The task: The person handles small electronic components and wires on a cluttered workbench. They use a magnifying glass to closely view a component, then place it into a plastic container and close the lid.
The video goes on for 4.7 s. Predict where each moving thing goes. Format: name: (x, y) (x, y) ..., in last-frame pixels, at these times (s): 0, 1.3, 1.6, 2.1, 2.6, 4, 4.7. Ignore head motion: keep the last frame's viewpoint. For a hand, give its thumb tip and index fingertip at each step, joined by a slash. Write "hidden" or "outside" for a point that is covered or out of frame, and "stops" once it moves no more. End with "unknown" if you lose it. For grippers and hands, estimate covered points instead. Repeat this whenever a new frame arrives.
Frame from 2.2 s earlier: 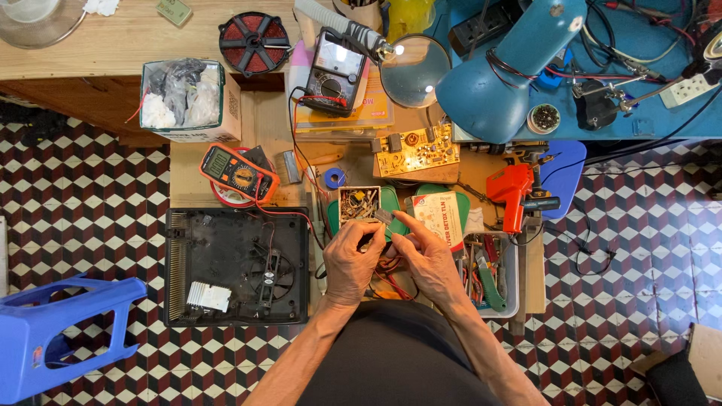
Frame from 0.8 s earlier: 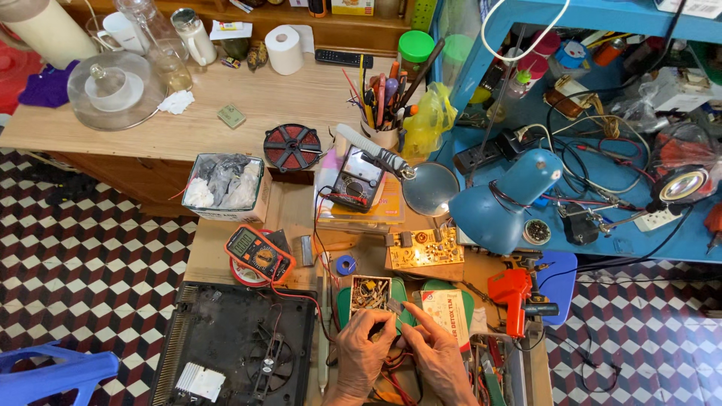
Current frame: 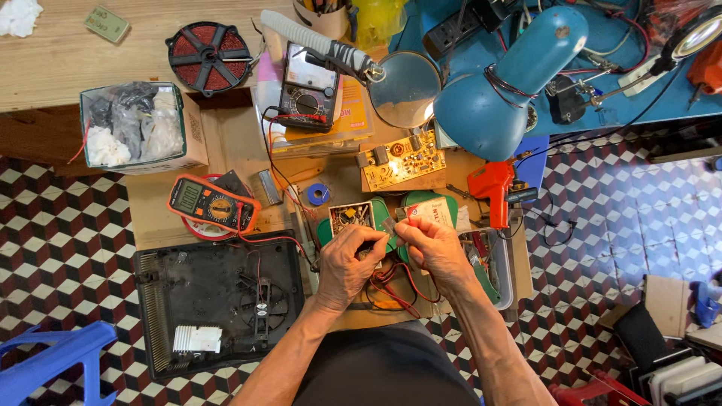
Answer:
small black transistor: (390, 226) (398, 222) (398, 221) (396, 222) (391, 231) (382, 220) (371, 214)
black multimeter probe: (365, 249) (370, 245) (369, 244) (368, 245) (362, 242) (359, 237) (346, 239)
red multimeter probe: (408, 229) (410, 215) (410, 215) (408, 216) (418, 238) hidden hidden
left hand: (386, 240)/(379, 237) (391, 235)/(389, 228) (387, 234)/(387, 227) (387, 234)/(385, 229) (379, 233)/(378, 229) (372, 224)/(367, 221) (358, 227)/(352, 225)
right hand: (402, 226)/(399, 235) (408, 219)/(402, 229) (408, 220)/(402, 228) (406, 222)/(400, 229) (420, 219)/(406, 211) (391, 227)/(386, 210) (374, 226)/(375, 204)

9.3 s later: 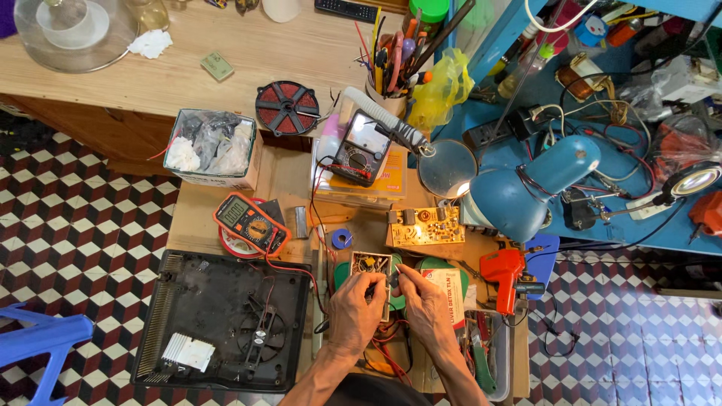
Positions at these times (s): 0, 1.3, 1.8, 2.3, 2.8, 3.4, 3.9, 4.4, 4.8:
red multimeter probe: hidden hidden hidden (407, 279) (413, 282) (411, 281) (410, 281) (410, 281) (401, 321)
right hand: (403, 279)/(399, 266) (401, 285)/(398, 268) (400, 284)/(398, 267) (401, 284)/(398, 280) (404, 285)/(401, 273) (405, 284)/(399, 274) (404, 285)/(397, 274) (403, 283)/(395, 271) (403, 299)/(401, 279)

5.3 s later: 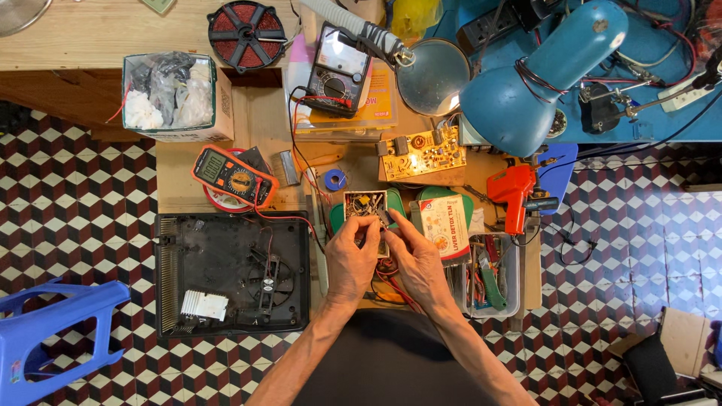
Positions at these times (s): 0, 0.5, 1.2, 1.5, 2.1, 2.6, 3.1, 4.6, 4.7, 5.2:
small black transistor: (385, 218) (384, 221) (382, 210) (376, 213) (378, 222) (378, 217) (379, 215) (386, 219) (397, 224) (416, 239)
black multimeter probe: (361, 237) (363, 235) (362, 233) (358, 238) (362, 245) (364, 242) (365, 240) (365, 240) (370, 241) (388, 268)
red multimeter probe: hidden hidden hidden hidden hidden hidden hidden (414, 258) (413, 261) (393, 290)
left hand: (377, 223)/(373, 222) (378, 223)/(373, 223) (374, 221)/(368, 223) (370, 223)/(365, 226) (372, 235)/(367, 234) (374, 231)/(368, 229) (374, 231)/(369, 227) (376, 230)/(371, 227) (386, 231)/(385, 228) (405, 238)/(408, 236)
right hand: (388, 236)/(390, 211) (389, 236)/(387, 216) (389, 228)/(390, 209) (384, 227)/(387, 205) (386, 235)/(389, 213) (387, 233)/(388, 211) (390, 232)/(390, 212) (414, 249)/(410, 237) (413, 252)/(416, 236) (426, 229)/(415, 225)

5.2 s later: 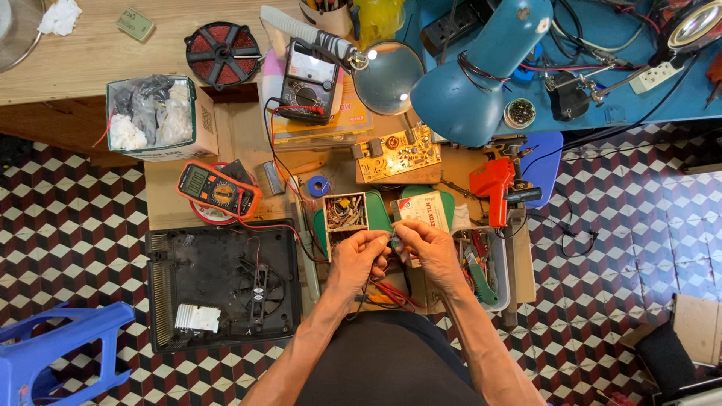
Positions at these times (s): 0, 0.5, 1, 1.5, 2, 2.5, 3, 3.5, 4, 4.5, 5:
small black transistor: (394, 240) (398, 227) (385, 237) (342, 269) (292, 319) (283, 323) (292, 327) (310, 328) (308, 329) (321, 340) (317, 342)
left hand: (383, 240)/(387, 238) (372, 259)/(370, 250) (383, 245)/(387, 236) (333, 278)/(341, 277) (284, 318)/(296, 317) (265, 325)/(281, 325) (274, 332)/(290, 329) (285, 332)/(299, 325) (213, 303)/(218, 308) (151, 288)/(159, 290) (171, 342)/(158, 319)
right hand: (403, 229)/(394, 226) (410, 226)/(404, 221) (399, 236)/(390, 232) (349, 286)/(340, 260) (287, 337)/(285, 310) (293, 327)/(293, 310) (300, 329)/(298, 319) (315, 336)/(317, 329) (313, 333)/(312, 317) (330, 333)/(325, 327) (319, 322)/(318, 328)

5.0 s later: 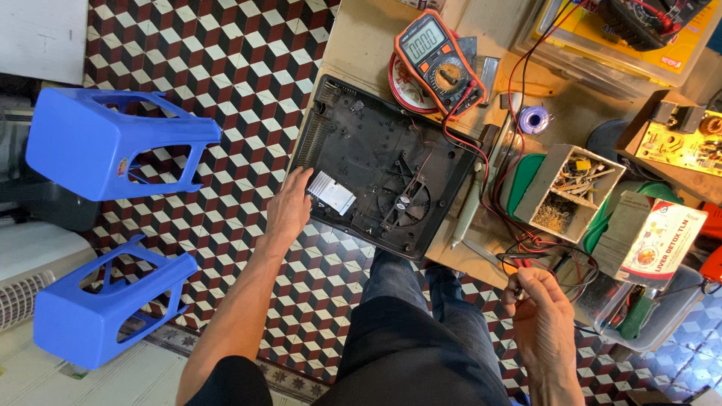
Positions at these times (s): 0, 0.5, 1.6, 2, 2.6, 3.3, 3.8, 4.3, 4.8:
small black transistor: (513, 292) (499, 292) (452, 266) (490, 270) (608, 271) (576, 212) (546, 181) (550, 144) (568, 127)
silver finned heat sink: (332, 193) (335, 196) (332, 162) (340, 160) (375, 154) stops
small orange-handled brush: (535, 89) (535, 89) (535, 89) (535, 89) (535, 89) (535, 89) (535, 89) (546, 95) (593, 88)
left hand: (310, 197)/(308, 167) (314, 197)/(326, 173) (334, 184)/(311, 166) (380, 181)/(363, 157) (618, 285)/(605, 266) (588, 204)/(560, 199) (553, 187)/(534, 173) (554, 152)/(547, 138) (577, 135)/(568, 126)
right hand: (527, 275)/(521, 279) (505, 278)/(500, 279) (463, 264)/(453, 255) (499, 274)/(491, 259) (629, 279)/(610, 263) (690, 223)/(659, 214) (563, 93)/(556, 83) (522, 110)/(525, 103) (585, 92)/(599, 72)

